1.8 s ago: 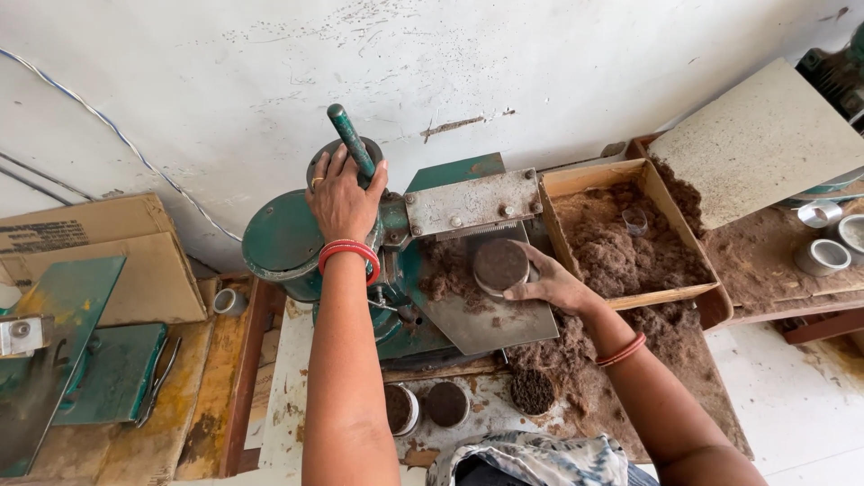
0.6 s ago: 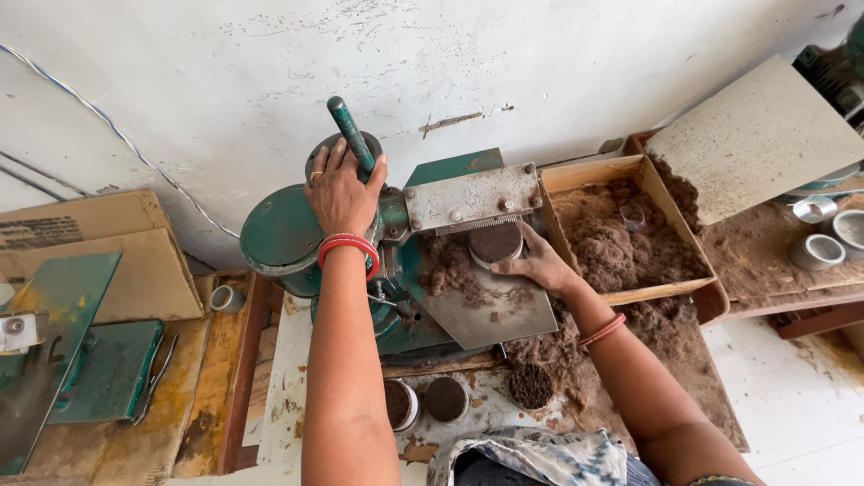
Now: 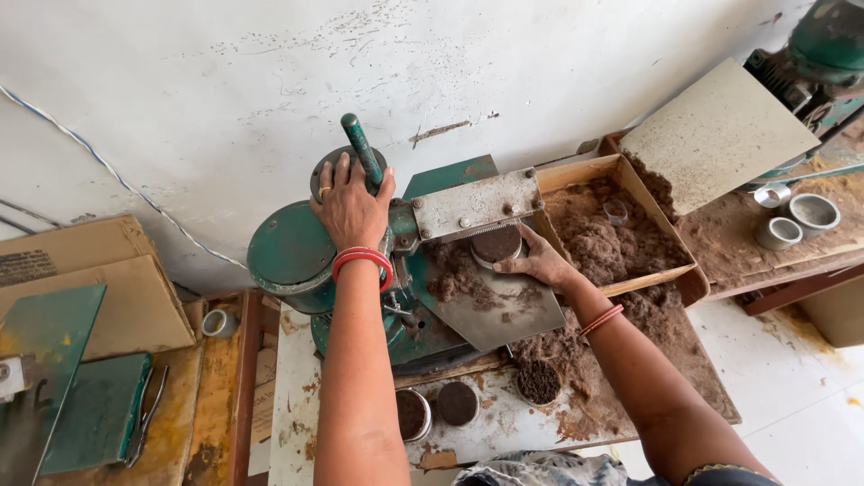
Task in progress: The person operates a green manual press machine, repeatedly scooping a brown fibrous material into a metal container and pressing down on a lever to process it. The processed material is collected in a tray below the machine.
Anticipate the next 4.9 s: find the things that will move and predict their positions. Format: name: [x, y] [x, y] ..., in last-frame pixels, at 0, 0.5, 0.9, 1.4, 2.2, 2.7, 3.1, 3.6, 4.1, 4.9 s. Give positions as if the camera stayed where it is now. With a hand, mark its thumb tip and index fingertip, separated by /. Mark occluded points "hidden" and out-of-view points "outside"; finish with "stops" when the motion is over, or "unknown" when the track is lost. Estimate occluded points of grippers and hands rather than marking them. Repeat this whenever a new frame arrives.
metal cup packed with smooth brown fibre: [497, 247] [495, 239] [511, 269] [498, 246] [602, 267] [459, 353] [461, 390] stops
metal cup packed with brown fibre tufts: [537, 382] [537, 382] [537, 382] [537, 382] [537, 382] [537, 382] [533, 365] [476, 296] [524, 285] [503, 246]
left hand: [391, 174]/[367, 164] [391, 178]/[368, 168] [391, 177]/[369, 172] [394, 176]/[371, 172] [395, 126]/[369, 115] [399, 121]/[378, 118] [387, 155]/[365, 144] [393, 162]/[370, 152] [391, 162]/[370, 154] [394, 167]/[371, 164]
right hand: [497, 268]/[512, 223] [495, 252]/[498, 217] [522, 298]/[515, 239] [499, 263]/[508, 224] [584, 287]/[595, 258] [478, 373]/[476, 329] [522, 381]/[516, 348] [471, 320]/[459, 283] [514, 311]/[506, 264] [503, 274]/[518, 225]

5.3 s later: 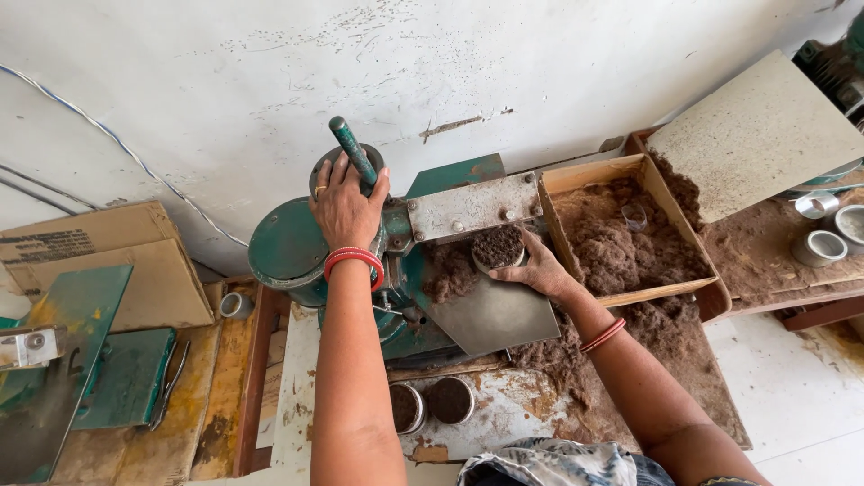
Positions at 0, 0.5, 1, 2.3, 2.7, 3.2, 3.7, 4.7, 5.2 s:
right hand: [493, 276]/[520, 225] [490, 263]/[511, 218] [497, 262]/[517, 220] [488, 252]/[493, 230] [506, 278]/[519, 235] [503, 276]/[511, 231] [501, 254]/[513, 224] [498, 280]/[513, 233] [498, 256]/[503, 224]

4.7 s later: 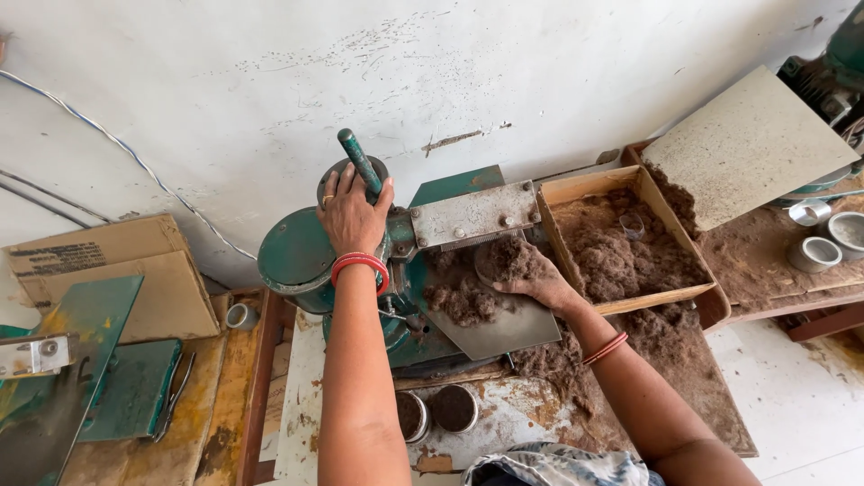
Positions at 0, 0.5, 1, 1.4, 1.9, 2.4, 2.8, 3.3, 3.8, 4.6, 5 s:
metal cup packed with brown fibre tufts: [499, 263] [494, 254] [498, 263] [499, 268] [493, 256] [497, 252] [501, 267] [495, 255] [494, 249] [493, 254] [489, 246]
right hand: [500, 286]/[515, 240] [500, 263]/[505, 232] [504, 280]/[507, 243] [500, 291]/[512, 245] [496, 268]/[515, 230] [497, 271]/[504, 235] [505, 291]/[509, 251] [497, 267]/[504, 235] [492, 259]/[487, 236] [501, 269]/[514, 233] [496, 247]/[502, 225]

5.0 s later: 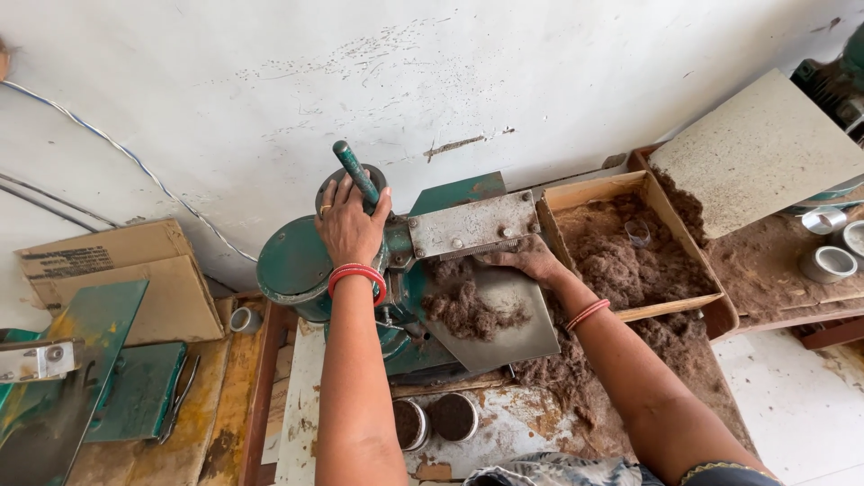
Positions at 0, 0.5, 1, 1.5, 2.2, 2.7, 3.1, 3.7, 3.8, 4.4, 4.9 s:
metal cup packed with brown fibre tufts: [491, 255] [516, 278] [496, 267] [494, 253] [501, 274] [492, 259] [495, 252] [502, 274] [499, 270] [494, 257] [500, 267]
right hand: [498, 256]/[505, 233] [532, 309]/[530, 256] [499, 289]/[516, 246] [498, 256]/[505, 227] [502, 303]/[515, 249] [492, 275]/[500, 242] [496, 257]/[500, 230] [501, 299]/[512, 250] [501, 291]/[513, 246] [497, 268]/[502, 232] [507, 289]/[516, 245]

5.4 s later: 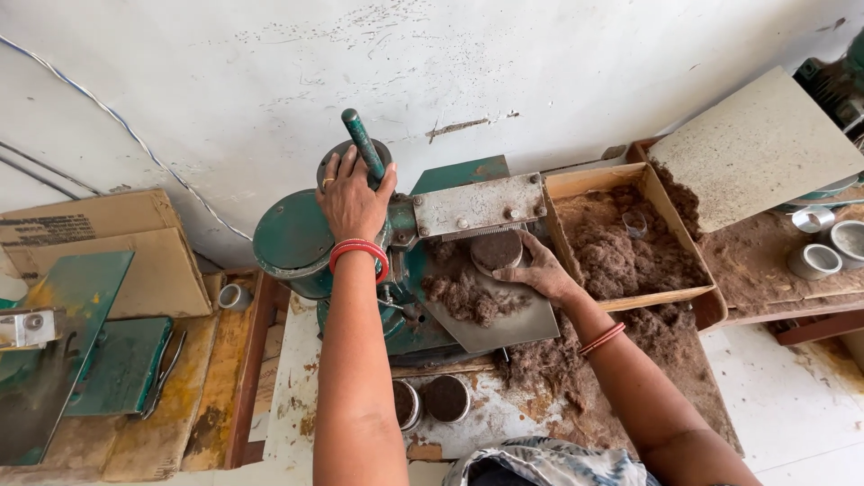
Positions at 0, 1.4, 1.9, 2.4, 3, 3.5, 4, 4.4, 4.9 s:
right hand: [498, 276]/[507, 231] [504, 279]/[515, 235] [500, 249]/[503, 222] [510, 279]/[516, 232] [497, 270]/[505, 230] [496, 240]/[494, 220] [511, 293]/[515, 237] [497, 272]/[505, 230] [494, 242]/[493, 221]

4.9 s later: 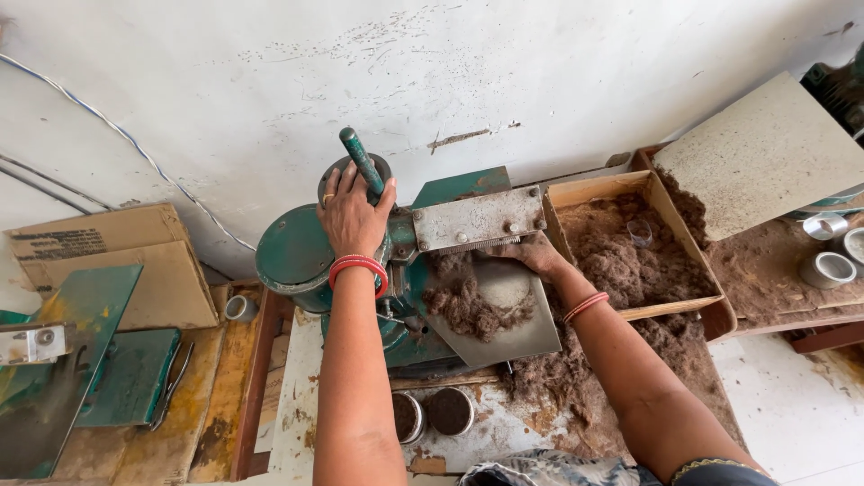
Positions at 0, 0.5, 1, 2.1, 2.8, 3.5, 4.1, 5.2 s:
metal cup packed with brown fibre tufts: [495, 248] [504, 276] [497, 259] [501, 270] [496, 247] [499, 268] [496, 249] [496, 259]
right hand: [494, 254]/[494, 233] [515, 304]/[516, 251] [497, 277]/[504, 236] [502, 293]/[512, 247] [494, 252]/[498, 228] [500, 292]/[514, 244] [495, 252]/[503, 227] [497, 276]/[502, 237]

